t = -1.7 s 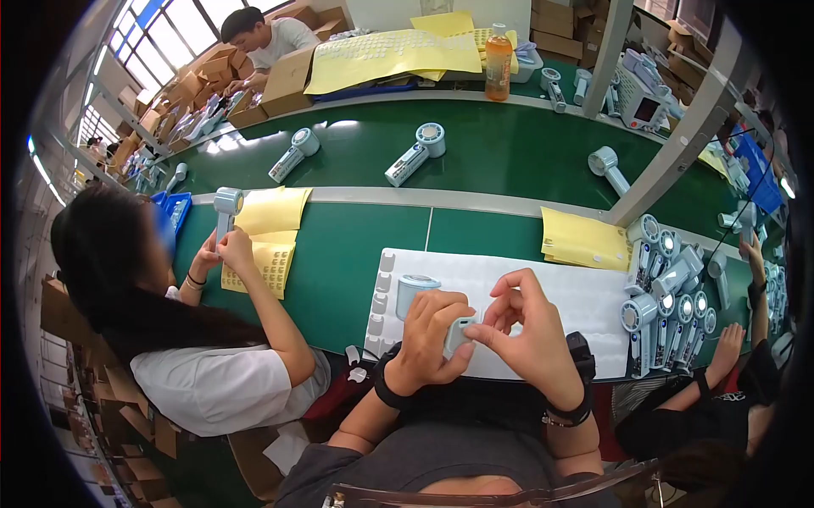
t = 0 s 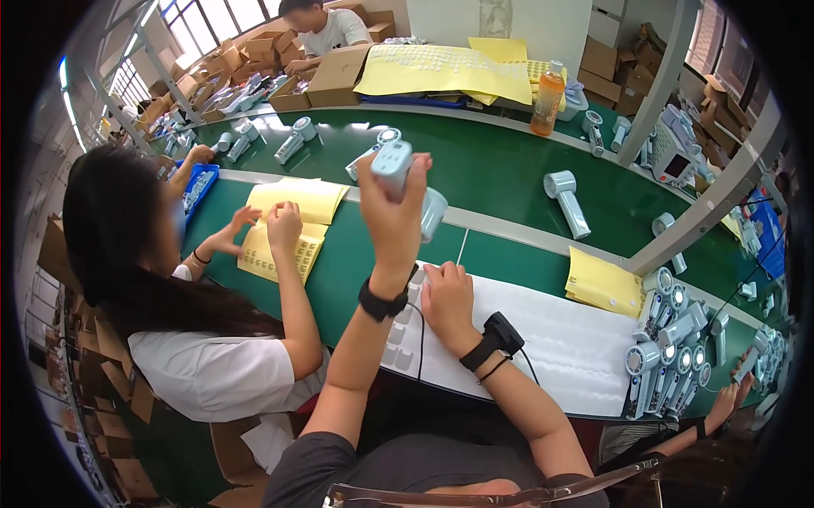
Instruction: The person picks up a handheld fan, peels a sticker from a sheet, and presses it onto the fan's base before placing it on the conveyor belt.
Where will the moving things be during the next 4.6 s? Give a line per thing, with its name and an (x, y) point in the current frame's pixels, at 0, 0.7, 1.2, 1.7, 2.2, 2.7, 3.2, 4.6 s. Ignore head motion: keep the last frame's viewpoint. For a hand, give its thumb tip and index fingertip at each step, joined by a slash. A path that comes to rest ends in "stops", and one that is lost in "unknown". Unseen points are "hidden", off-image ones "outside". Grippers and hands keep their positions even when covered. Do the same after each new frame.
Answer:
light blue handheld fan: (407, 188) (384, 268) (480, 307) (485, 314) (489, 313) (492, 313) (495, 313) (496, 319)
small gray sticker: hidden (418, 270) (493, 310) (493, 326) (493, 325) (493, 325) (492, 323) (477, 330)
left hand: (422, 160)/(401, 154) (355, 275)/(368, 228) (470, 340)/(477, 272) (485, 350)/(494, 288) (487, 357)/(493, 289) (483, 352)/(489, 287) (486, 350)/(488, 287) (491, 339)/(482, 300)
right hand: (427, 282)/(427, 269) (421, 268)/(423, 262) (507, 313)/(516, 279) (505, 329)/(529, 287) (507, 325)/(531, 291) (506, 327)/(529, 293) (502, 324)/(529, 293) (493, 311)/(496, 292)

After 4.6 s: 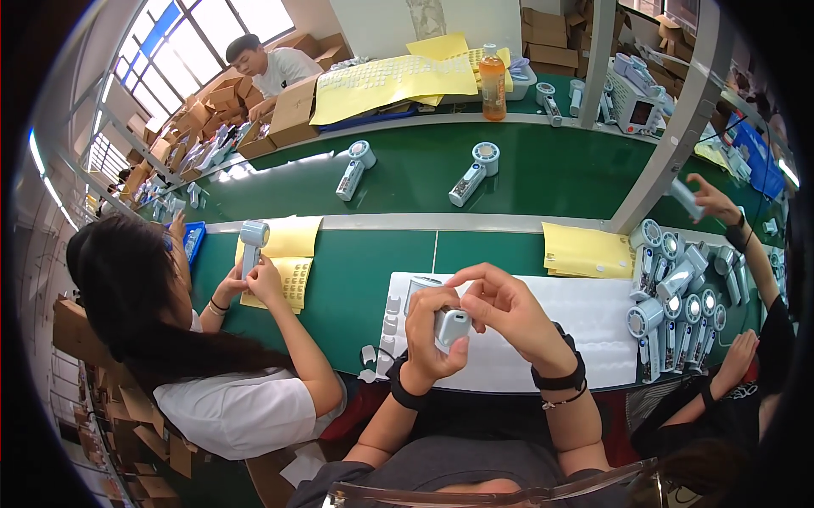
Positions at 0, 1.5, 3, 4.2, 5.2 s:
light blue handheld fan: (443, 317) (578, 189) stops
light blue handheld fan: (474, 174) (376, 237) (363, 328) (429, 331) (462, 183)
small gray sticker: hidden hidden (440, 297) (466, 340) hidden
left hand: (465, 335)/(452, 299) (374, 208)/(357, 192) (399, 334)/(378, 293) (482, 352)/(462, 310) (492, 207)/(494, 193)
right hand: (457, 308)/(459, 289) (519, 238)/(515, 224) (446, 289)/(446, 282) (471, 334)/(492, 307) (520, 288)/(515, 287)

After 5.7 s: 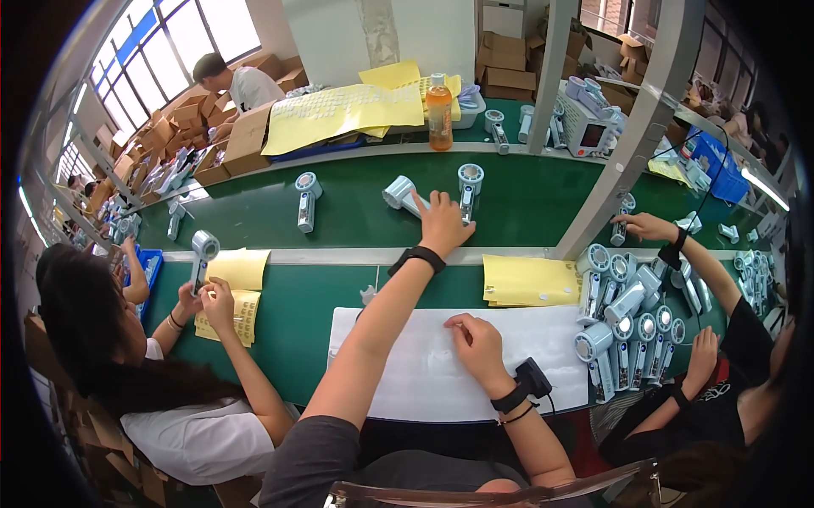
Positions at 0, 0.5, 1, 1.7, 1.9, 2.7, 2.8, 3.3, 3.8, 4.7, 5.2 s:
light blue handheld fan: (469, 190) (285, 293) (267, 387) (271, 379) (277, 378) (386, 373) (385, 373) (381, 375) (391, 380) (404, 224) (404, 224)
light blue handheld fan: (307, 201) (307, 201) (307, 201) (307, 201) (307, 201) (307, 201) (307, 201) (307, 201) (307, 201) (307, 201) (355, 218)
small gray sticker: hidden hidden (341, 360) (339, 359) (334, 355) (412, 384) (411, 383) (411, 384) (419, 398) hidden hidden
left hand: (463, 220)/(449, 206) (274, 274)/(261, 259) (256, 392)/(252, 350) (270, 384)/(261, 342) (279, 383)/(270, 343) (415, 415)/(408, 356) (416, 415)/(407, 355) (419, 413)/(408, 354) (426, 397)/(422, 369) (446, 227)/(451, 208) (368, 235)/(338, 210)
right hand: (454, 327)/(449, 325) (447, 330)/(443, 323) (352, 358)/(346, 350) (346, 359)/(343, 353) (344, 349)/(343, 344) (418, 381)/(437, 341) (417, 380)/(437, 343) (416, 379)/(441, 346) (424, 393)/(426, 361) (441, 335)/(439, 332) (437, 337)/(437, 330)

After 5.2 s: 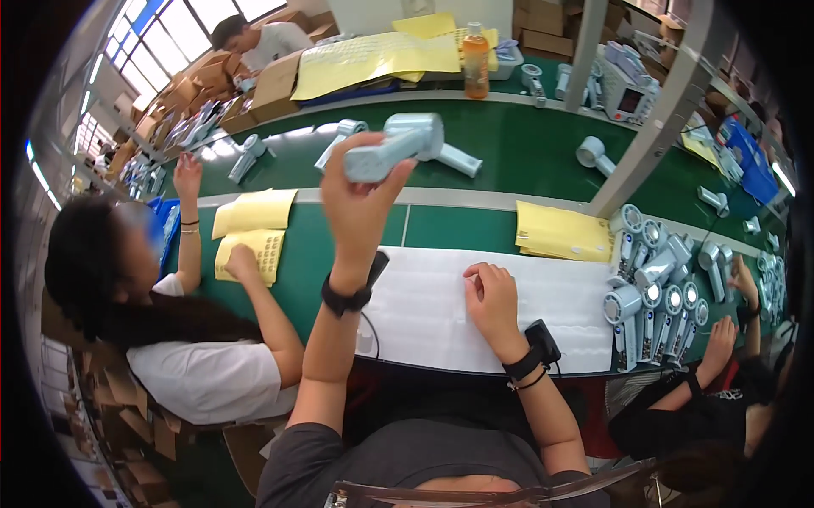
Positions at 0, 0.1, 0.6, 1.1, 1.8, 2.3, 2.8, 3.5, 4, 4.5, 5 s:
light blue handheld fan: (394, 147) (335, 212) (295, 322) (268, 298) (448, 300) (445, 304) (444, 304) (442, 304) (440, 239) (441, 156) (441, 156)
light blue handheld fan: (338, 141) (338, 141) (338, 141) (338, 141) (338, 141) (338, 141) (338, 141) (338, 141) (338, 141) (338, 141) (452, 123)
small gray sticker: hidden hidden hidden (355, 323) (481, 326) (463, 324) (460, 323) (461, 333) hidden hidden hidden
left hand: (407, 163)/(376, 138) (336, 230)/(294, 206) (285, 355)/(249, 319) (283, 325)/(241, 302) (460, 332)/(470, 281) (455, 347)/(472, 299) unknown
right hand: (468, 284)/(469, 277) (443, 299)/(442, 291) (374, 323)/(368, 310) (366, 315)/(365, 309) (488, 321)/(511, 282) (472, 323)/(503, 292) (468, 323)/(501, 294) (466, 332)/(485, 302) (479, 306)/(487, 285) (469, 293)/(470, 290) (470, 292)/(470, 286)

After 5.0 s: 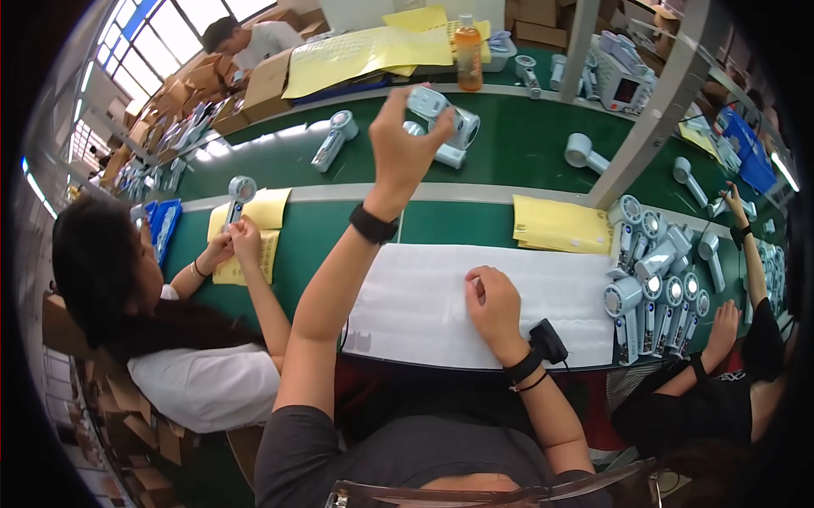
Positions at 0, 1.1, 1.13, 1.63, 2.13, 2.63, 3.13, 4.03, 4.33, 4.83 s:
light blue handheld fan: (441, 116) (305, 310) (312, 309) (431, 317) (435, 321) (438, 326) (430, 327) (359, 156) stops
light blue handheld fan: (334, 140) (334, 140) (334, 140) (334, 140) (334, 140) (334, 140) (334, 140) (334, 140) (423, 145) (275, 320)
small gray sticker: hidden (375, 334) (385, 331) (448, 330) (456, 335) (458, 337) (450, 337) hidden hidden hidden
left hand: (448, 120)/(424, 101) (327, 306)/(294, 281) (339, 306)/(303, 278) (463, 347)/(441, 291) unknown
right hand: (467, 287)/(467, 281) (387, 330)/(390, 322) (393, 327)/(397, 319) (458, 327)/(480, 290) (465, 331)/(494, 296) (467, 332)/(496, 299) (468, 335)/(488, 306) (462, 317)/(458, 313) (441, 318)/(436, 308) (363, 348)/(358, 336)

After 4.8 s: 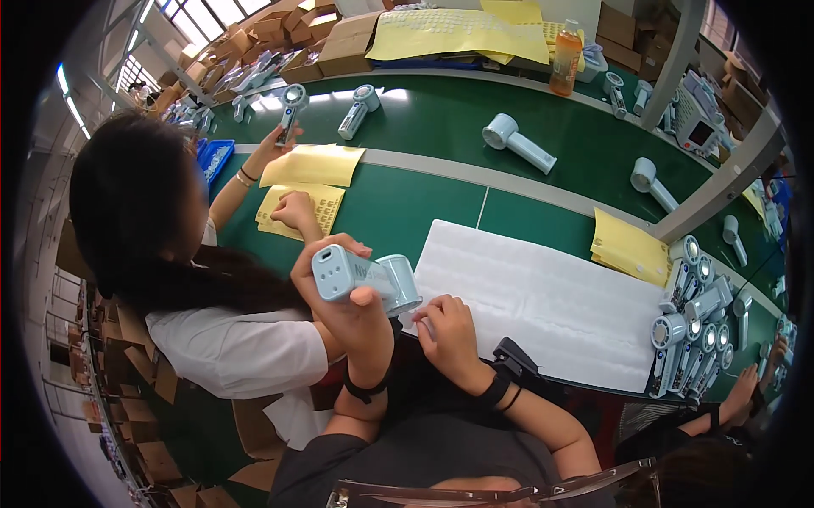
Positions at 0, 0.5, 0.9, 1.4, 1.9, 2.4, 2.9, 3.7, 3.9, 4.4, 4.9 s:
light blue handheld fan: (362, 278) (367, 288) (479, 297) (514, 316) (515, 318) (517, 321) (517, 320) (511, 320) (510, 319) (506, 318) (492, 315)
small gray sticker: (411, 318) (411, 320) (541, 303) (539, 322) (539, 322) (540, 324) (540, 323) (537, 322) (538, 323) (535, 320) (515, 318)
left hand: (360, 301)/(329, 245) (342, 320)/(338, 258) (460, 340)/(485, 270) (514, 355)/(534, 298) unknown
right hand: (422, 324)/(420, 311) (416, 311)/(421, 304) (544, 300)/(554, 286) (537, 322)/(566, 293) (540, 321)/(564, 299) (541, 320)/(563, 299) (539, 321)/(560, 299) (533, 323)/(563, 305) (531, 324)/(560, 307) (527, 322)/(546, 310) (511, 306)/(526, 284)

